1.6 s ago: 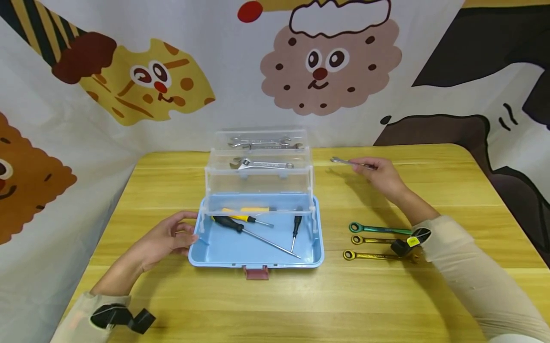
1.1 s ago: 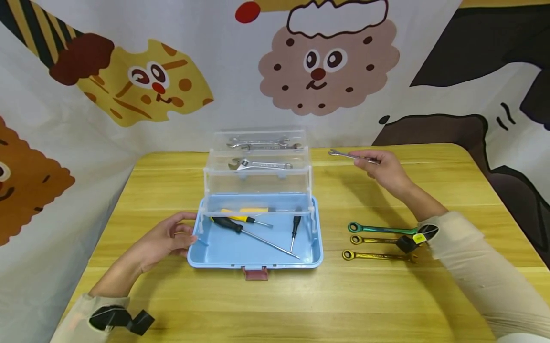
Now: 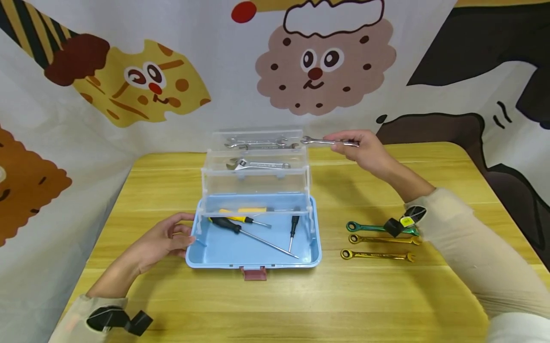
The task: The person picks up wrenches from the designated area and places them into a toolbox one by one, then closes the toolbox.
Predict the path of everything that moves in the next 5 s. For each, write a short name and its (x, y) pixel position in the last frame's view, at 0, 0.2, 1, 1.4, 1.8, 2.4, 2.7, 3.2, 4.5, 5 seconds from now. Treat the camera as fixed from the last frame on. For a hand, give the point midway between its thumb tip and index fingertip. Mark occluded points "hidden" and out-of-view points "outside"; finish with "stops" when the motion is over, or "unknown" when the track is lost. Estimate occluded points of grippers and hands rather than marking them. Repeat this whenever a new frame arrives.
silver wrench: (331, 142) (323, 141) (285, 146) (276, 149) (275, 150) (278, 150) (277, 153) (275, 157) stops
right hand: (330, 142) (323, 141) (286, 146) (276, 150) (282, 147) (294, 147) (294, 150) (295, 151) (347, 191) (367, 210)

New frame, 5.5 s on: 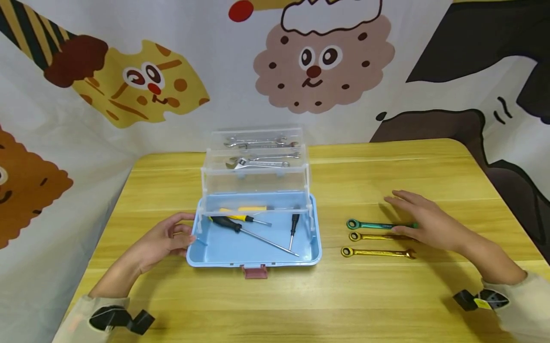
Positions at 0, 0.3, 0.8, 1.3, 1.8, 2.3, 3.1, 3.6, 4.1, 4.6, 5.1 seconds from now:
green ratchet wrench: (383, 226) (383, 226) (382, 225) (383, 225) (386, 214) (389, 209) (390, 198) (384, 190) (367, 187) (346, 184) (318, 184)
right hand: (391, 216) (395, 220) (402, 229) (405, 230) (400, 220) (400, 213) (403, 202) (397, 195) (381, 190) (358, 189) (330, 188)

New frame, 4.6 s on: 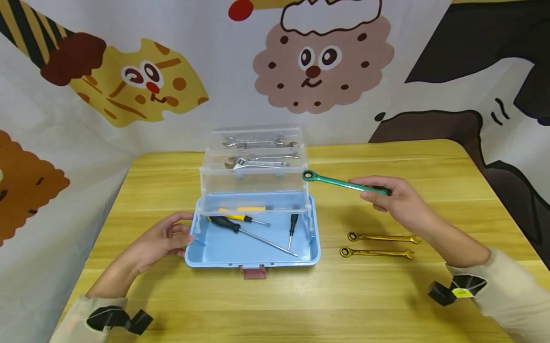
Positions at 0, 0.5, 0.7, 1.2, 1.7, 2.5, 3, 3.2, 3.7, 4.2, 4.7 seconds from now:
green ratchet wrench: (346, 184) (318, 185) (309, 184) (288, 183) (268, 182) (262, 181) stops
right hand: (357, 189) (329, 189) (319, 187) (298, 185) (277, 182) (288, 182) (289, 186) (290, 184) (292, 186) (304, 201) (332, 216)

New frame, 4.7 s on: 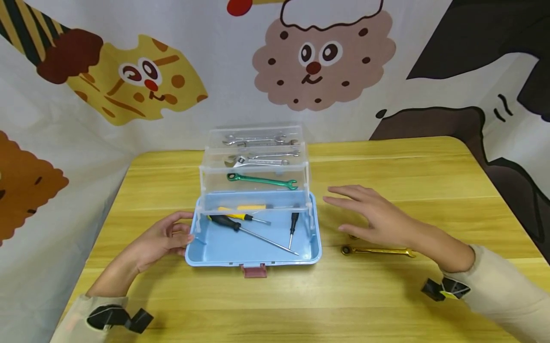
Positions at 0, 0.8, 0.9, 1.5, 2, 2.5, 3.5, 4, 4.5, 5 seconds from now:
gold ratchet wrench: (353, 237) (353, 237) (353, 237) (353, 237) (388, 231) (390, 231) (389, 223) (387, 220) (383, 208) (371, 201)
right hand: (333, 214) (379, 225) (382, 227) (403, 235) (411, 236) (416, 234) (394, 225) (390, 225) (389, 213) (380, 204)

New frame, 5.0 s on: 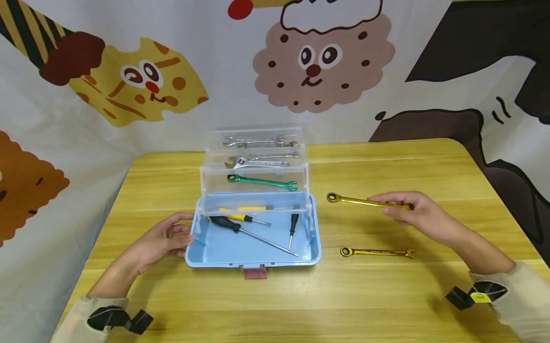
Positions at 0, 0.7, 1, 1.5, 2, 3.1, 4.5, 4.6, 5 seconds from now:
gold ratchet wrench: (369, 202) (342, 191) (328, 188) (301, 181) (274, 181) (254, 184) (246, 188) stops
right hand: (379, 205) (352, 193) (337, 190) (310, 184) (280, 183) (269, 186) (283, 197) (287, 202) (310, 215)

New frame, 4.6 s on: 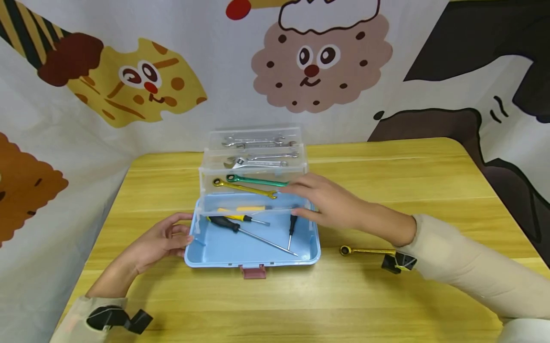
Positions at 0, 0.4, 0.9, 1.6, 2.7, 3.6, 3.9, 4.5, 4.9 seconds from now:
gold ratchet wrench: (376, 252) (376, 252) (376, 252) (376, 252) (376, 251) (380, 240) (374, 238) (376, 226) (375, 216)
right hand: (286, 202) (309, 215) (350, 227) (385, 246) (399, 254) (388, 239) (385, 239) (386, 229) (385, 218)

